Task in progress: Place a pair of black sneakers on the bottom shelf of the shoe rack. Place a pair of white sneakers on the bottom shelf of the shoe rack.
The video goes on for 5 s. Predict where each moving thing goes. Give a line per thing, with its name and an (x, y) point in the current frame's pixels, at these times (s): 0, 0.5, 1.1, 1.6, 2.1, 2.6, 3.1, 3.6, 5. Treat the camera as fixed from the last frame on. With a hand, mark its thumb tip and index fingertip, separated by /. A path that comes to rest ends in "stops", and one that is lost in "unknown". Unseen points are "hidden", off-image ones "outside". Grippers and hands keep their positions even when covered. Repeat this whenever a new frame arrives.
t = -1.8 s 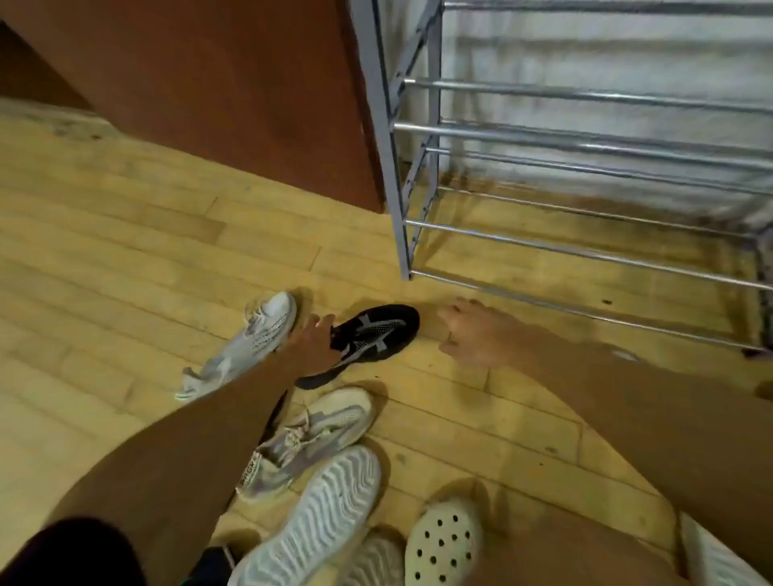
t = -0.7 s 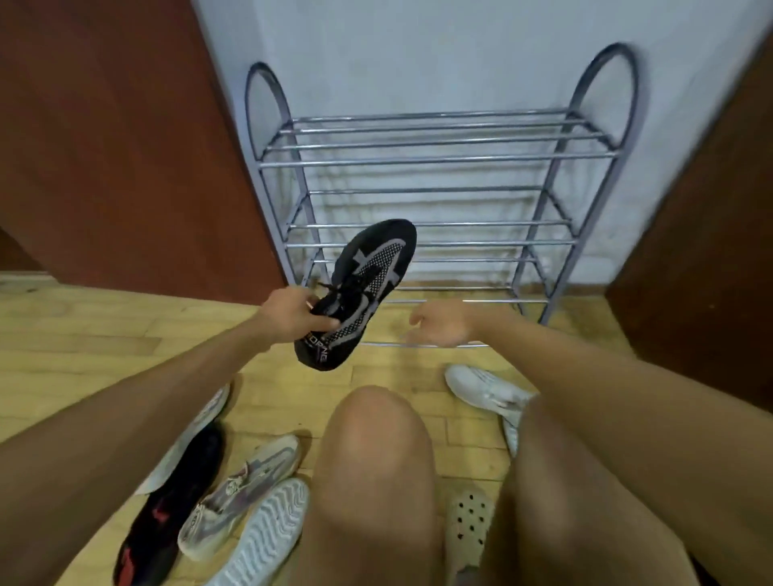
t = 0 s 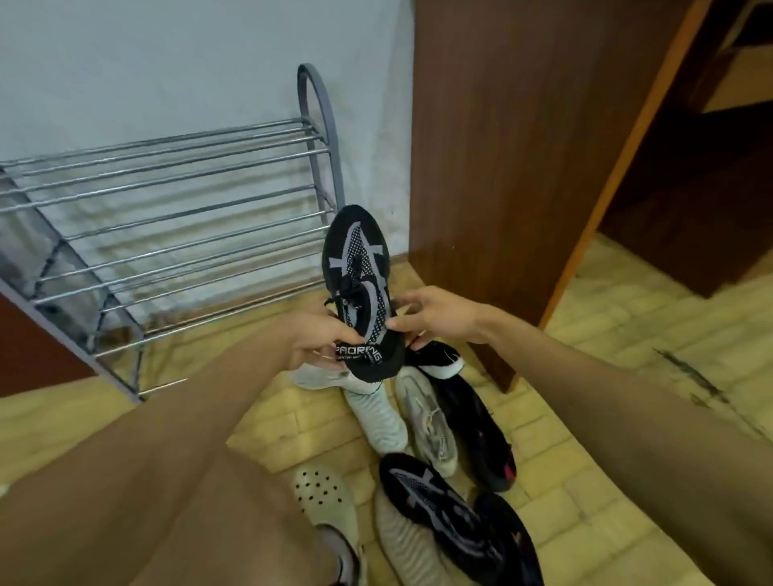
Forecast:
black sneaker with gray mesh pattern: (360, 292) (398, 375) (385, 432) (376, 425) (343, 369) (294, 337) (291, 312) (295, 311) (288, 313)
black sneaker with gray mesh pattern: (440, 512) (440, 512) (446, 518) (454, 454) (395, 378) (335, 326) (321, 299) stops
white sneaker with green heel tab: (326, 377) (326, 377) (326, 377) (326, 377) (326, 377) (326, 377) (326, 377) (326, 377) (296, 274)
left hand: (365, 343)/(367, 332) (406, 431)/(399, 418) (383, 476)/(381, 468) (388, 451)/(380, 447) (359, 391)/(352, 391) (301, 346)/(293, 349) (292, 321)/(285, 320) (291, 321)/(290, 327) (285, 288)/(286, 306)
right hand: (386, 323)/(383, 315) (469, 428)/(473, 433) (481, 553)/(489, 538) (496, 467)/(500, 445) (425, 403)/(427, 388) (355, 352)/(359, 347) (334, 321)/(338, 316) (345, 328)/(352, 330) (316, 300)/(319, 297)

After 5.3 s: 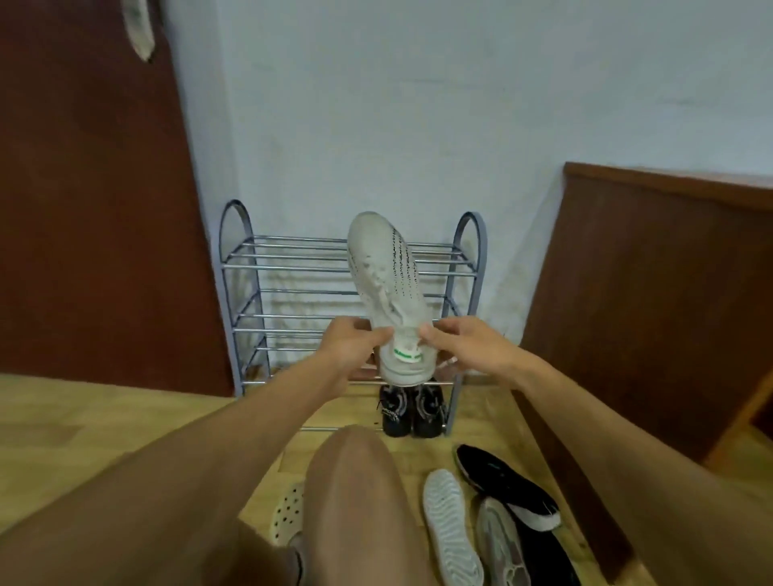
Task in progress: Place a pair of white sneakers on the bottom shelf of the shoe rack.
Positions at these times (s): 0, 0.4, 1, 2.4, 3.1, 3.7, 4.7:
white sneaker with green heel tab: (390, 297) (293, 256) (146, 340) (192, 487) (231, 484) (292, 447) (323, 402)
white sneaker with green heel tab: (117, 494) (117, 494) (117, 494) (99, 508) (153, 542) (252, 471) (291, 397)
left hand: (393, 332)/(386, 334) (300, 305)/(282, 294) (116, 378)/(118, 383) (60, 529)/(52, 554) (154, 554)/(149, 579) (240, 498)/(240, 501) (274, 407)/(270, 412)
right hand: (416, 327)/(414, 338) (310, 328)/(326, 317) (170, 401)/(180, 382) (196, 520)/(205, 520) (222, 513)/(243, 507) (292, 463)/(301, 465) (325, 414)/(328, 418)

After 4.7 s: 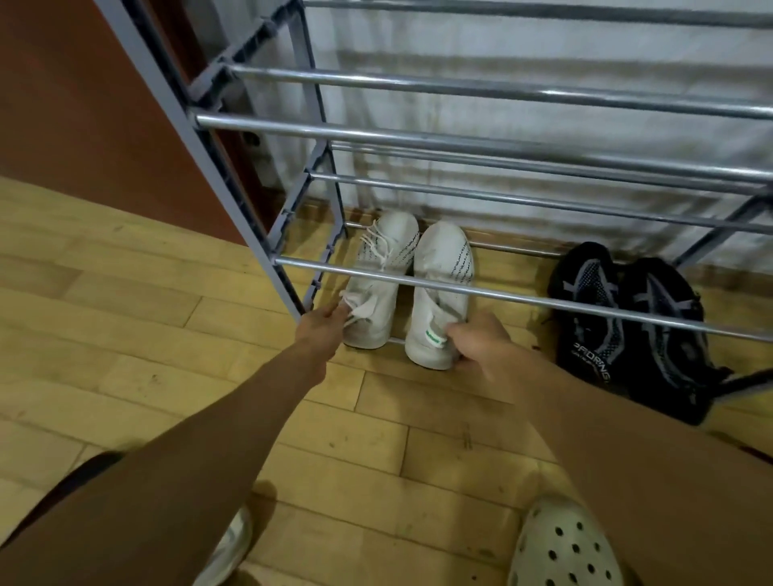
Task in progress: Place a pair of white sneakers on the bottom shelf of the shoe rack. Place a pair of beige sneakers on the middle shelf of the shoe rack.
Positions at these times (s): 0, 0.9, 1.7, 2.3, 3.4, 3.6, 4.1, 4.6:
left hand: (345, 299)/(341, 301) outside outside outside unknown
right hand: (445, 330)/(448, 332) outside outside outside unknown

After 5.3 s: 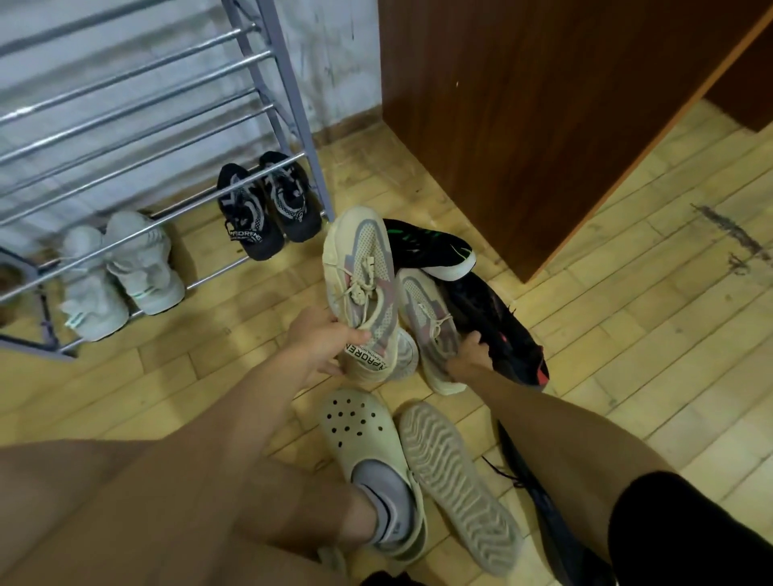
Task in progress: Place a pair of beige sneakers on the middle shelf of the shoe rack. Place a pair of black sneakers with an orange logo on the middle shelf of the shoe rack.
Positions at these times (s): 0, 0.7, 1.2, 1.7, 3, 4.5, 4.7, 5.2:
beige sneaker with gray stripes: (361, 295) (372, 301) (304, 268) (196, 189) (196, 158) stops
beige sneaker with gray stripes: (431, 329) (478, 359) (397, 257) (265, 166) (249, 137) stops
black sneaker with orange logo: (553, 520) (553, 520) (553, 520) (553, 520) (553, 520) (587, 510) (525, 422) (356, 303)
left hand: (372, 337)/(359, 325) (383, 357)/(368, 337) (336, 317)/(322, 312) (213, 216)/(202, 212) (330, 215)/(318, 226) (511, 438)/(487, 362) (493, 397)/(442, 348) (378, 302)/(365, 291)
right hand: (451, 363)/(476, 336) (511, 364)/(515, 363) (436, 289)/(437, 280) (296, 199)/(305, 196) (407, 220)/(406, 216) (574, 493)/(561, 449) (517, 420)/(515, 390) (402, 343)/(393, 291)

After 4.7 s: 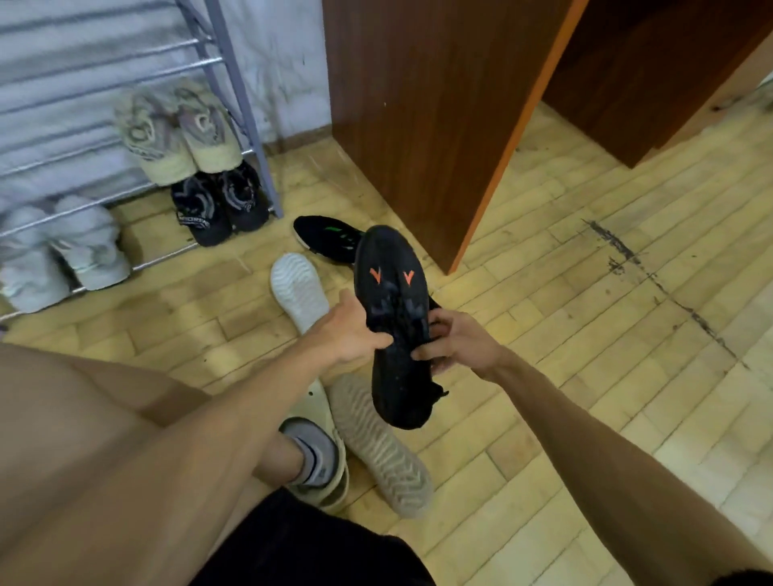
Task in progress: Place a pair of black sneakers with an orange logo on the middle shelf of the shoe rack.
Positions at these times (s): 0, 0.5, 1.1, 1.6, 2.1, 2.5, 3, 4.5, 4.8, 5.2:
black sneaker with orange logo: (397, 326) (218, 181) hidden hidden outside outside outside outside outside outside
left hand: (393, 335)/(358, 303) (296, 246)/(287, 238) outside outside outside outside outside outside outside outside
right hand: (415, 359)/(417, 338) (311, 272)/(312, 244) outside outside outside outside outside/(47, 578) outside outside outside/(21, 237)

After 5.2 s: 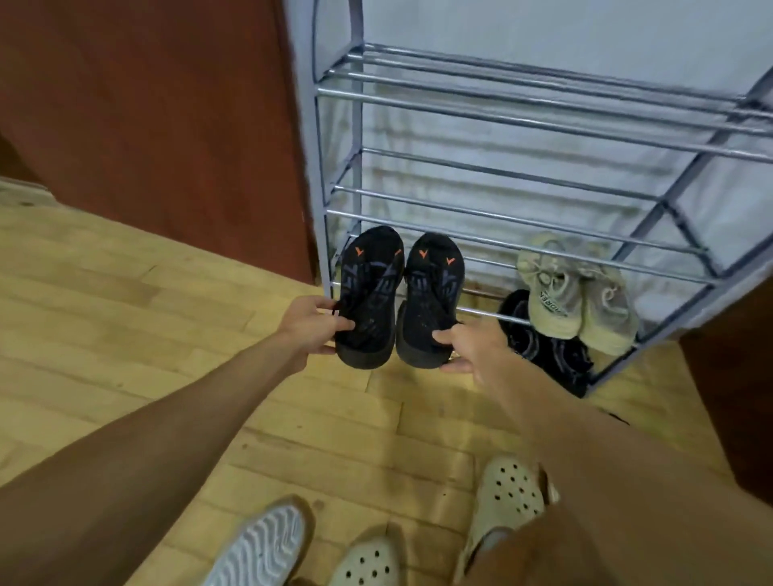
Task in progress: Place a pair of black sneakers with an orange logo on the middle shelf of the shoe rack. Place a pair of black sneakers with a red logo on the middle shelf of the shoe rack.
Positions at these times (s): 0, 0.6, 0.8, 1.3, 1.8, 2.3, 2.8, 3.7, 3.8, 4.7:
black sneaker with orange logo: (430, 300) (440, 269) stops
black sneaker with orange logo: (368, 296) (392, 255) (392, 252) (382, 260) (382, 260) (382, 260) (382, 260) hidden hidden hidden
black sneaker with red logo: (80, 551) (80, 551) (80, 551) (80, 551) (113, 514) (143, 497) (140, 507) (633, 193) (767, 199) outside
left hand: (355, 324)/(345, 306) (377, 261)/(370, 256) (367, 268)/(350, 261) (170, 433)/(173, 427) (55, 584)/(40, 569) (101, 553)/(70, 558) (129, 566)/(117, 573) (544, 373)/(527, 311) (664, 377)/(636, 315) outside
right hand: (431, 336)/(444, 336) (436, 290)/(442, 298) (436, 300)/(453, 294) (262, 435)/(285, 424) (154, 557)/(181, 547) (216, 533)/(226, 541) (215, 541)/(221, 556) (696, 392)/(660, 351) outside/(759, 398) outside

